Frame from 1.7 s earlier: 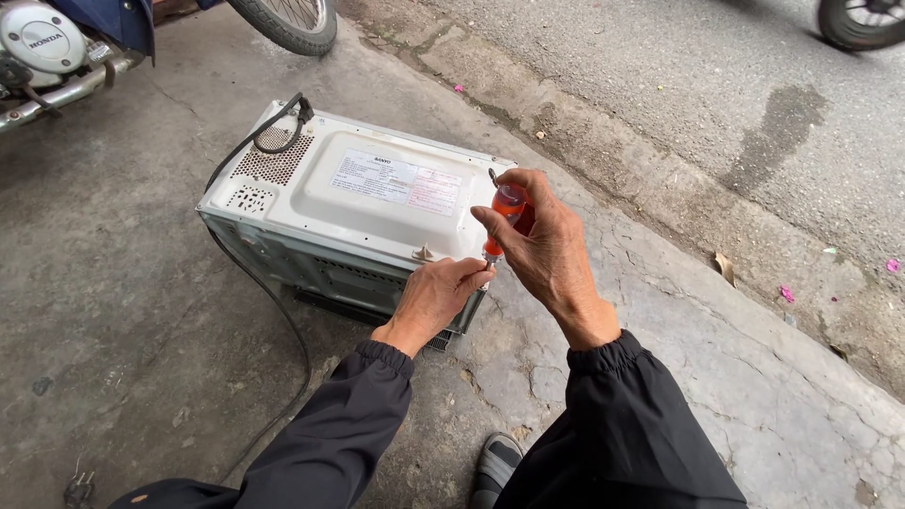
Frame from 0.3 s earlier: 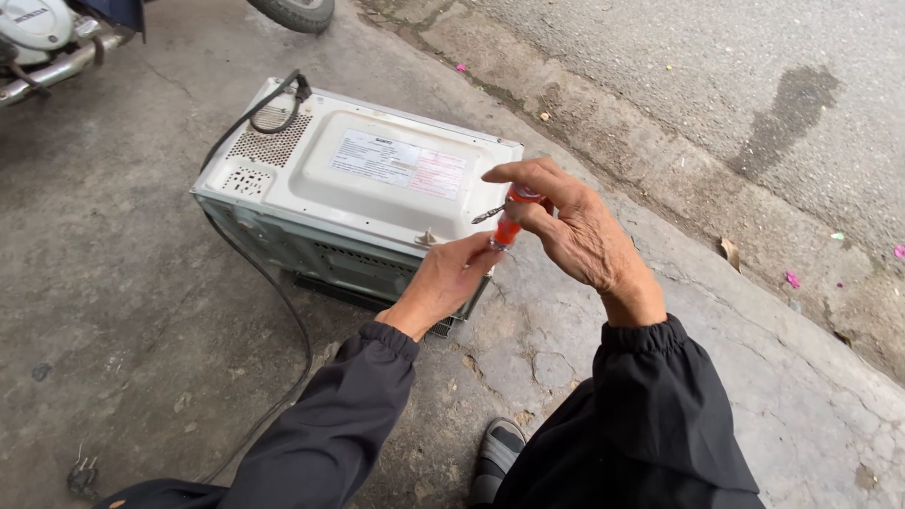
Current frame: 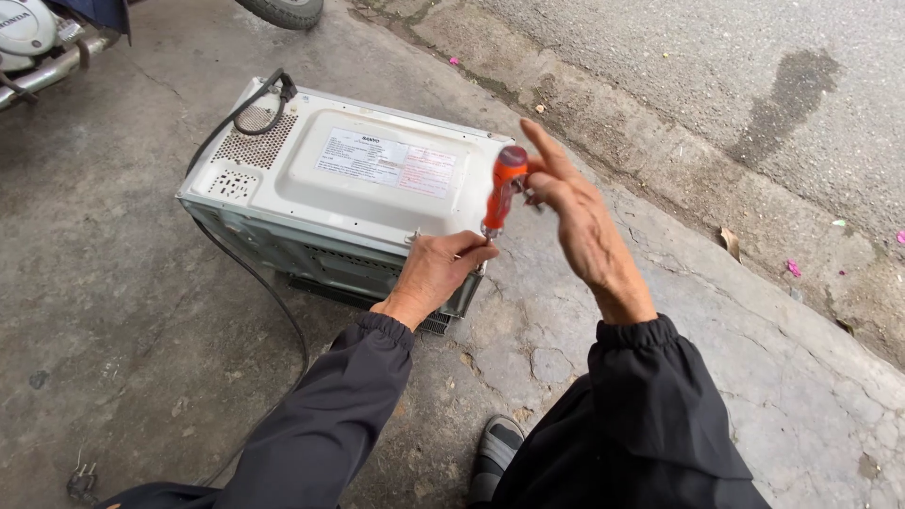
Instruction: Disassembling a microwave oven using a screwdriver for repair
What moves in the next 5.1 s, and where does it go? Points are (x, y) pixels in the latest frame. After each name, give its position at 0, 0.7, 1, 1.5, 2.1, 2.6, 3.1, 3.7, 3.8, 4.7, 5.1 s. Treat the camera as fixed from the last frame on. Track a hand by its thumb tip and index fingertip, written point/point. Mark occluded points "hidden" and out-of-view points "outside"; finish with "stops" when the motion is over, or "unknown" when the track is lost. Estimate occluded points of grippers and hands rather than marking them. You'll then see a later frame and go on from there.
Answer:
orange-handled screwdriver: (498, 206) (476, 233) (493, 224) (500, 231) (482, 225) (488, 216) (463, 209) (493, 211) (494, 216) (621, 272) (564, 313)
left hand: (491, 250)/(487, 251) (499, 255)/(472, 260) (494, 252)/(493, 252) (503, 259)/(478, 255) (494, 255)/(470, 257) (489, 248)/(482, 257) (480, 246)/(465, 242) (479, 264)/(471, 255) (478, 262)/(469, 261) (483, 266)/(471, 259) (487, 259)/(489, 249)
right hand: (526, 179)/(522, 119) (458, 197)/(475, 163) (495, 175)/(484, 163) (561, 141)/(551, 117) (492, 164)/(506, 124) (483, 182)/(485, 135) (466, 193)/(492, 157) (496, 187)/(504, 139) (502, 194)/(505, 130) (655, 315)/(649, 299) (570, 350)/(558, 318)

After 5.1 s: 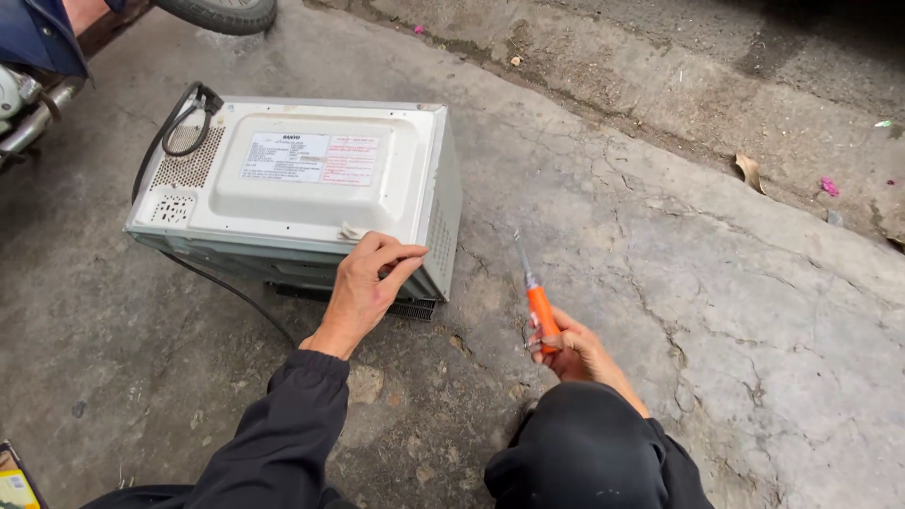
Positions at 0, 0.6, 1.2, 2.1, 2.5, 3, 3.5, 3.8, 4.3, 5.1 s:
orange-handled screwdriver: (537, 301) (534, 336) (601, 364) (528, 332) (509, 318) (510, 315) (513, 316) (514, 315) (515, 313) (516, 308)
left hand: (425, 262)/(425, 252) (429, 258)/(409, 262) (528, 333)/(527, 328) (500, 310)/(495, 299) (469, 302)/(464, 296) (470, 299)/(463, 293) (471, 302)/(463, 296) (471, 302)/(464, 297) (471, 301)/(465, 300) (485, 292)/(488, 302)
right hand: (545, 340)/(535, 307) (538, 359)/(536, 346) (595, 385)/(597, 377) (539, 339)/(536, 337) (533, 318)/(535, 318) (534, 312)/(535, 316) (536, 312)/(536, 318) (539, 309)/(538, 318) (544, 301)/(542, 321) (537, 320)/(527, 295)

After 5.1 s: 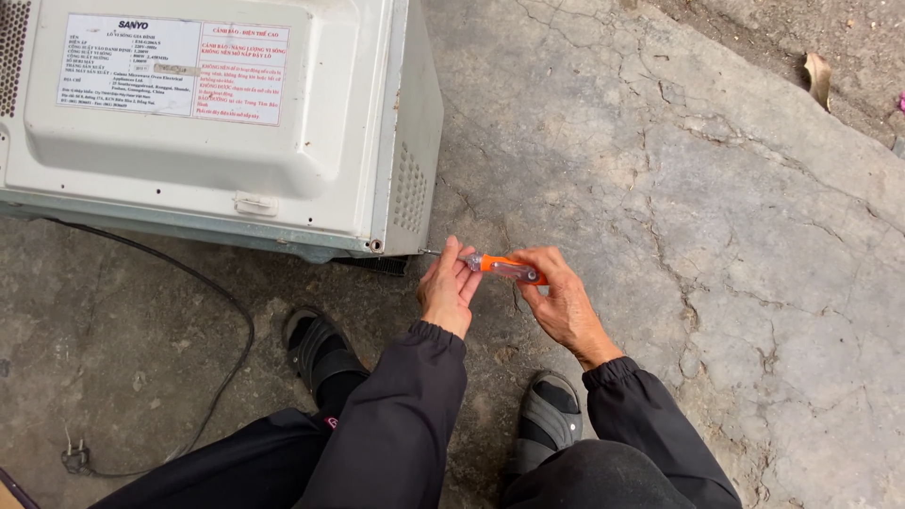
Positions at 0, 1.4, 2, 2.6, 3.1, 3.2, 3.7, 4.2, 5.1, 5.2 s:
left hand: (451, 239)/(456, 247) (431, 244)/(436, 243) (439, 244)/(443, 250) (435, 244)/(441, 244) (438, 249)/(444, 248) (438, 248)/(445, 246) (438, 245)/(445, 250) (436, 246)/(443, 244) (434, 248)/(442, 241) (429, 250)/(434, 244)
right hand: (516, 287)/(505, 255) (564, 258)/(542, 279) (534, 297)/(510, 284) (530, 273)/(535, 252) (553, 281)/(539, 267) (552, 261)/(533, 284) (523, 292)/(515, 288) (539, 268)/(531, 283) (534, 277)/(521, 275) (522, 293)/(515, 274)

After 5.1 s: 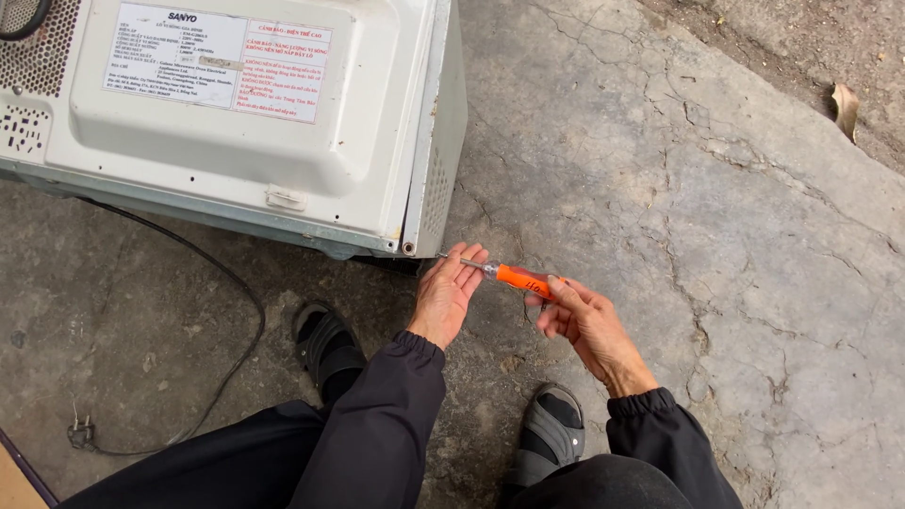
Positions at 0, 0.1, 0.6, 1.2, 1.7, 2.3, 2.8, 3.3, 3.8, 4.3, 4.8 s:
orange-handled screwdriver: (506, 274) (504, 278) (509, 282) (550, 357) (537, 361) (539, 365) (548, 362) (545, 255) outside outside outside
left hand: (456, 249)/(463, 242) (451, 250)/(455, 244) (441, 251)/(444, 247) (442, 257)/(452, 250) (439, 253)/(452, 246) (563, 308)/(556, 312) (451, 309)/(456, 312) (161, 294)/(190, 279) (268, 202)/(263, 156) (294, 196)/(299, 185) (281, 193)/(288, 184)
right hand: (554, 283)/(540, 280) (541, 298)/(535, 279) (540, 311)/(529, 313) (564, 397)/(558, 391) (555, 398)/(548, 392) (553, 398)/(548, 391) (562, 389)/(563, 369) (529, 264)/(613, 197) outside outside outside

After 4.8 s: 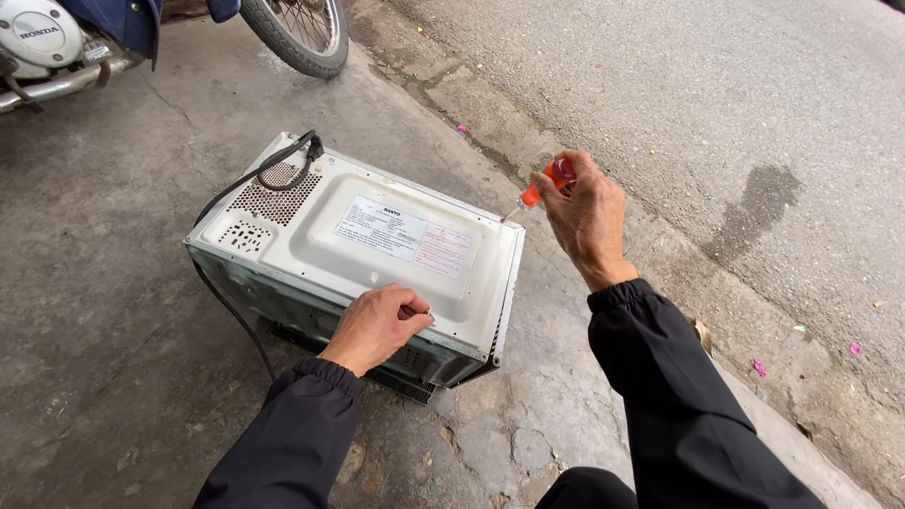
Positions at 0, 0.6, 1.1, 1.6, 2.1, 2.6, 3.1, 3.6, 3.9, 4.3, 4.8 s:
orange-handled screwdriver: (536, 194) (521, 184) (525, 176) (518, 164) (520, 167) (522, 171) (526, 176) (509, 179) (512, 176) (521, 196) (519, 185)
left hand: (427, 322)/(423, 317) (478, 224)/(475, 209) (527, 193)/(526, 152) (528, 185)/(529, 175) (538, 177)/(514, 166) (538, 194)/(521, 176) (522, 204)/(511, 207) (524, 207)/(501, 203) (519, 204)/(512, 207) (521, 214)/(510, 213) (518, 211)/(505, 211)
right hand: (531, 176)/(557, 165) (519, 157)/(540, 169) (526, 148)/(542, 158) (514, 170)/(517, 159) (517, 134)/(532, 129) (515, 133)/(523, 114) (532, 143)/(511, 130) (503, 131)/(511, 124) (513, 136)/(502, 122) (513, 122)/(523, 102) (529, 135)/(512, 114)

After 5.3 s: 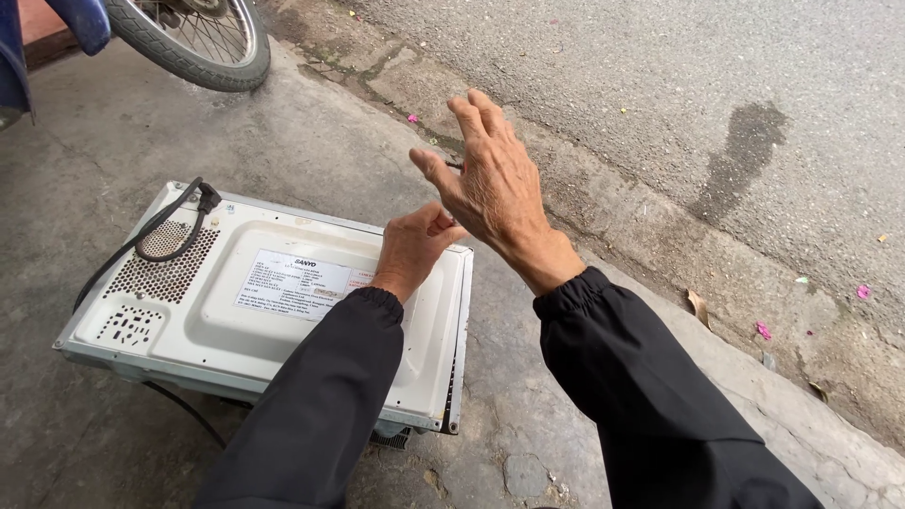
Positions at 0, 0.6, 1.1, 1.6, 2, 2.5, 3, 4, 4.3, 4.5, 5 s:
orange-handled screwdriver: (461, 212) (455, 215) (445, 208) (438, 198) (452, 184) (458, 178) (588, 244) (565, 322) (617, 402) (641, 464) (591, 495)
left hand: (464, 232)/(447, 234) (464, 231)/(448, 234) (460, 226)/(445, 227) (455, 229)/(438, 225) (458, 221)/(446, 233) (448, 243)/(447, 234) (446, 243)/(441, 244) (554, 305)/(539, 305) (603, 402)/(594, 404) (569, 472)/(588, 447) outside/(167, 474)
right hand: (416, 154)/(451, 101) (434, 155)/(426, 130) (426, 138)/(432, 119) (416, 144)/(431, 158) (428, 159)/(459, 106) (432, 195)/(441, 174) (550, 237)/(570, 202) (560, 292)/(542, 296) (607, 374)/(601, 370) (614, 448)/(615, 448) (579, 491)/(576, 490)

